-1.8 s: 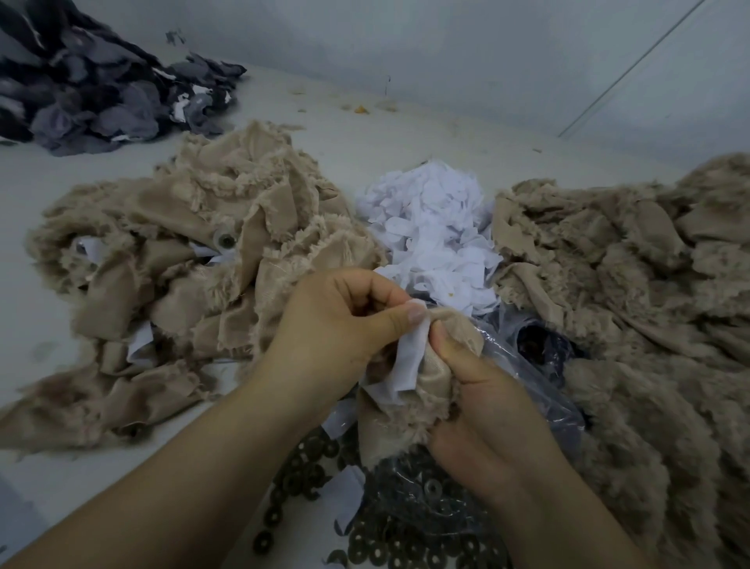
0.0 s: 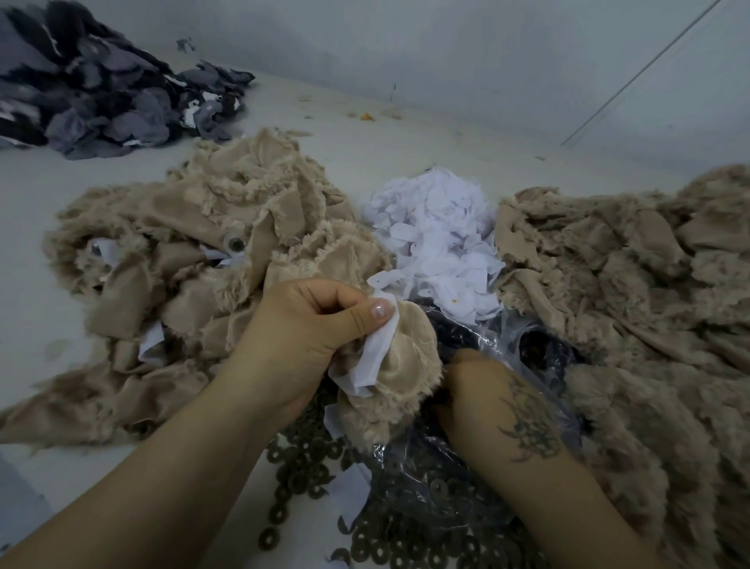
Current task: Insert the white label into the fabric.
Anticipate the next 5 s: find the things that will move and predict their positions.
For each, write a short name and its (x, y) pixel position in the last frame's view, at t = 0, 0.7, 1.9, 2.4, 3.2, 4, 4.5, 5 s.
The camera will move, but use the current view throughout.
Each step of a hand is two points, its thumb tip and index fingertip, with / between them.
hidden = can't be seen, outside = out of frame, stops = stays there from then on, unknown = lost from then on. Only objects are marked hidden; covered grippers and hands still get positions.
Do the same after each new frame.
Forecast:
tan furry fabric piece: (396, 373) (409, 370) (415, 381) (414, 386) (413, 390) (421, 387) stops
white label strip: (373, 350) (385, 356) (392, 367) (393, 378) (401, 367) (406, 376) (418, 378) (417, 399)
left hand: (391, 302)/(384, 328) (402, 309)/(398, 333) (424, 322)/(416, 330) (424, 336)/(410, 347) (409, 331)/(414, 343) (422, 327)/(420, 316) (412, 335)/(420, 346) (415, 341)/(420, 328)
right hand: (424, 436)/(453, 407) (419, 348)/(396, 324) (421, 346)/(405, 323) (422, 342)/(413, 326) (438, 332)/(415, 317) (433, 332)/(415, 326) (446, 325)/(418, 321) (425, 336)/(399, 319)

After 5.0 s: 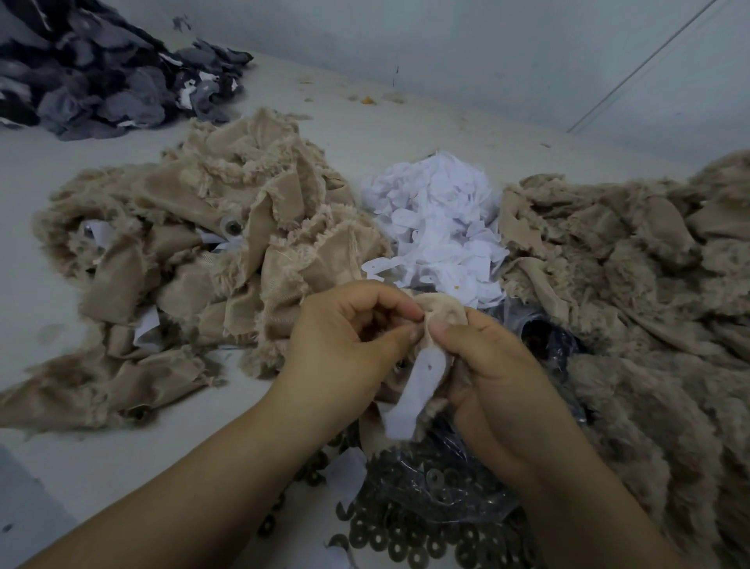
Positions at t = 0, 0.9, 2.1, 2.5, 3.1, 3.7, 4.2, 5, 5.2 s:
tan furry fabric piece: (422, 370) (430, 357) (406, 340) (406, 327) (441, 336) (452, 348) (450, 351) (441, 347) (442, 353)
white label strip: (418, 387) (400, 378) (370, 372) (386, 368) (397, 388) (410, 399) (414, 402) (404, 401) (406, 410)
left hand: (417, 328)/(422, 315) (406, 303)/(403, 315) (370, 270)/(374, 284) (377, 271)/(378, 286) (415, 291)/(414, 303) (425, 311)/(426, 317) (420, 312)/(424, 327) (420, 309)/(422, 315) (421, 321)/(426, 326)
right hand: (428, 323)/(401, 306) (461, 297)/(399, 296) (465, 388)/(446, 413) (425, 355)/(403, 356) (438, 330)/(417, 301) (451, 315)/(427, 321) (444, 322)/(428, 316) (474, 318)/(414, 308) (416, 316)/(406, 316)

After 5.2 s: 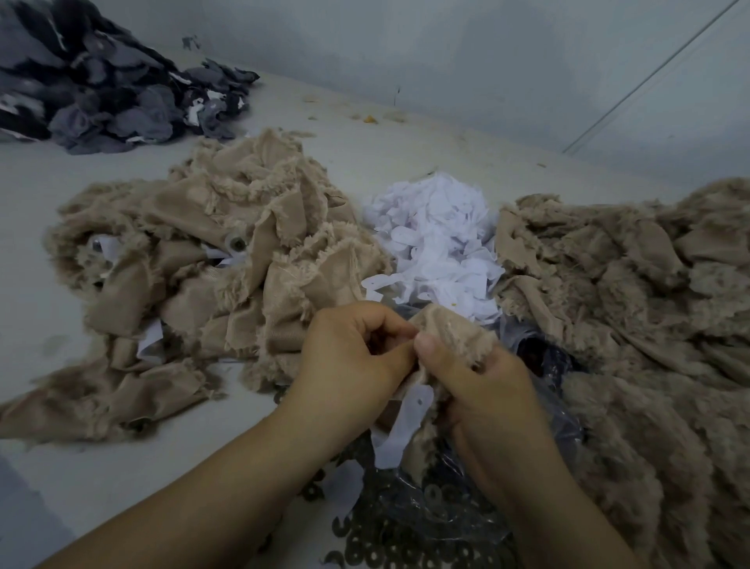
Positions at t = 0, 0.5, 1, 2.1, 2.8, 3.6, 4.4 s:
tan furry fabric piece: (438, 370) (433, 387) (457, 372) (442, 398) stops
white label strip: (403, 426) (416, 451) (420, 449) (417, 400) (410, 398) (424, 392) (424, 396)
left hand: (419, 338)/(423, 343) (418, 335)/(422, 339) (450, 383)/(436, 379) (430, 346)/(424, 351) (418, 333)/(413, 338) (410, 324)/(413, 345) (406, 352)/(397, 358)
right hand: (414, 334)/(404, 333) (432, 336)/(422, 342) (435, 341)/(435, 370) (428, 338)/(461, 388) (418, 347)/(407, 340) (430, 348)/(428, 364) (424, 343)/(429, 384)

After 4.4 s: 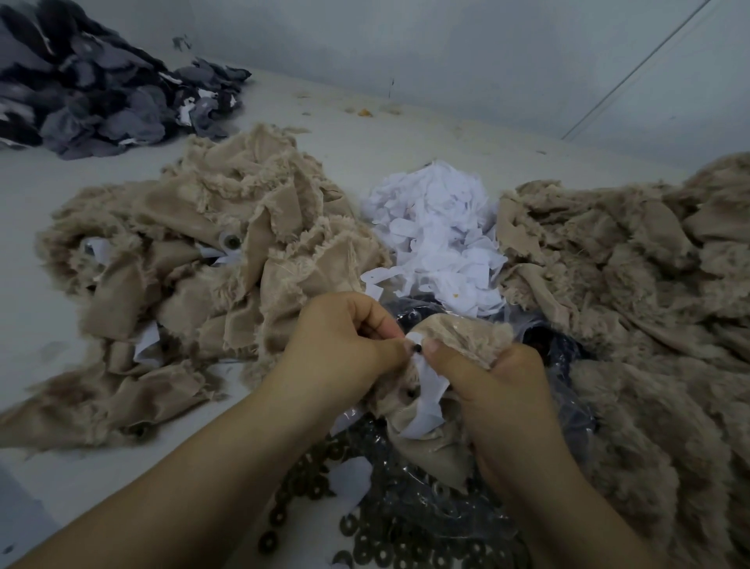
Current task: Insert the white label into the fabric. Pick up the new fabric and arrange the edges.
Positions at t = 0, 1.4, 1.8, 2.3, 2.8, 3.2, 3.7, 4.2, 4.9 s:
tan furry fabric piece: (443, 393) (411, 412) (403, 413) (411, 412) (407, 408) (404, 409) (357, 348) (337, 289) (298, 290)
white label strip: (428, 389) (392, 425) (388, 420) (397, 423) (397, 428) (401, 430) (347, 311) (356, 279) (296, 260)
dark ring washer: hidden hidden hidden hidden hidden (389, 370) (338, 289) (337, 270) (296, 252)
left hand: (408, 346)/(399, 352) (380, 374)/(388, 361) (380, 366)/(382, 359) (384, 365)/(383, 351) (382, 368)/(385, 360) (385, 372)/(392, 354) (338, 338)/(342, 315) (312, 288)/(336, 246) (400, 325)/(390, 337)
right hand: (427, 335)/(433, 377) (395, 357)/(401, 378) (387, 357)/(392, 379) (400, 355)/(394, 367) (393, 348)/(398, 407) (392, 353)/(377, 377) (426, 338)/(442, 317) (375, 384)/(376, 318) (507, 340)/(506, 318)

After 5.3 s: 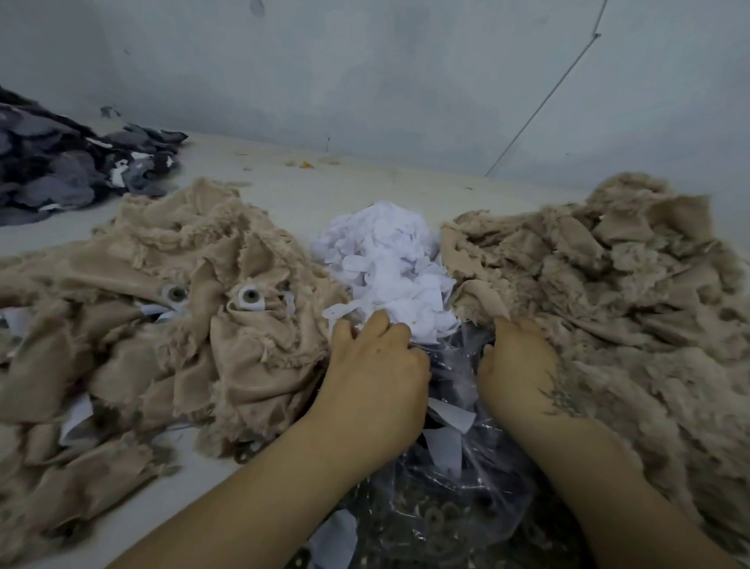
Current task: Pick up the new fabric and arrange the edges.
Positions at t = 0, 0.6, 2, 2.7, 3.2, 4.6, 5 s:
tan furry fabric piece: (483, 303) (371, 338) (368, 375) (378, 374) (364, 400) (387, 378) (391, 381)
left hand: (411, 382)/(400, 390) (349, 348)/(375, 324) (325, 365)/(356, 321) (364, 344)/(354, 375) (302, 336)/(339, 313) (344, 332)/(352, 348) (346, 342)/(350, 358)
right hand: (491, 350)/(494, 326) (406, 349)/(394, 353) (391, 367)/(406, 282) (399, 339)/(399, 371) (401, 345)/(380, 363) (432, 313)/(356, 342) (392, 348)/(356, 344)

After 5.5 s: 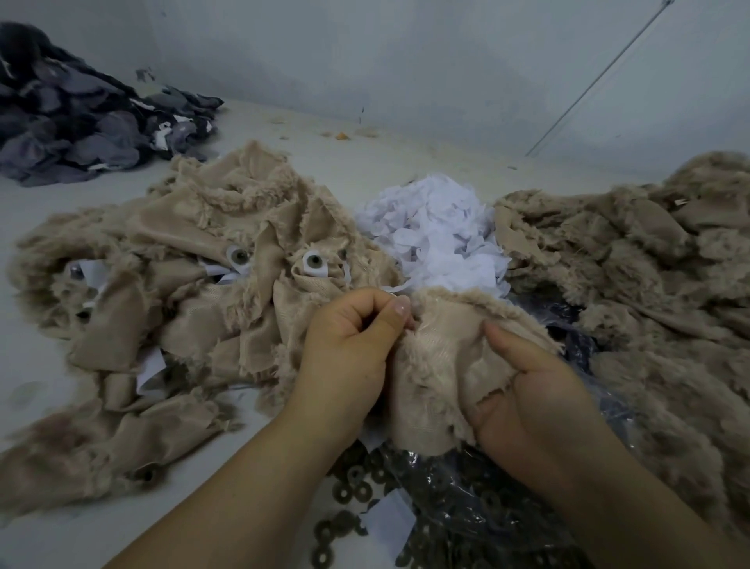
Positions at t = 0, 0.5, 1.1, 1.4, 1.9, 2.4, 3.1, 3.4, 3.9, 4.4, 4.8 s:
tan furry fabric piece: (457, 366) (450, 369) (476, 322) (463, 335) (469, 352) (470, 362) (473, 360) (472, 359) (470, 362) (473, 355) (471, 366)
left hand: (402, 298)/(413, 331) (404, 304)/(421, 329) (417, 321)/(455, 298) (422, 309)/(425, 308) (445, 330)/(426, 348) (431, 322)/(435, 351) (419, 311)/(425, 344) (418, 311)/(422, 344) (424, 320)/(433, 345) (447, 323)/(432, 346) (429, 321)/(439, 356)
right hand: (483, 323)/(428, 316) (513, 310)/(441, 319) (471, 306)/(441, 294) (495, 310)/(449, 296) (452, 329)/(425, 316) (469, 327)/(429, 318) (462, 327)/(429, 318) (467, 326)/(425, 319) (493, 319)/(452, 322) (451, 334)/(422, 319) (453, 336)/(417, 337)

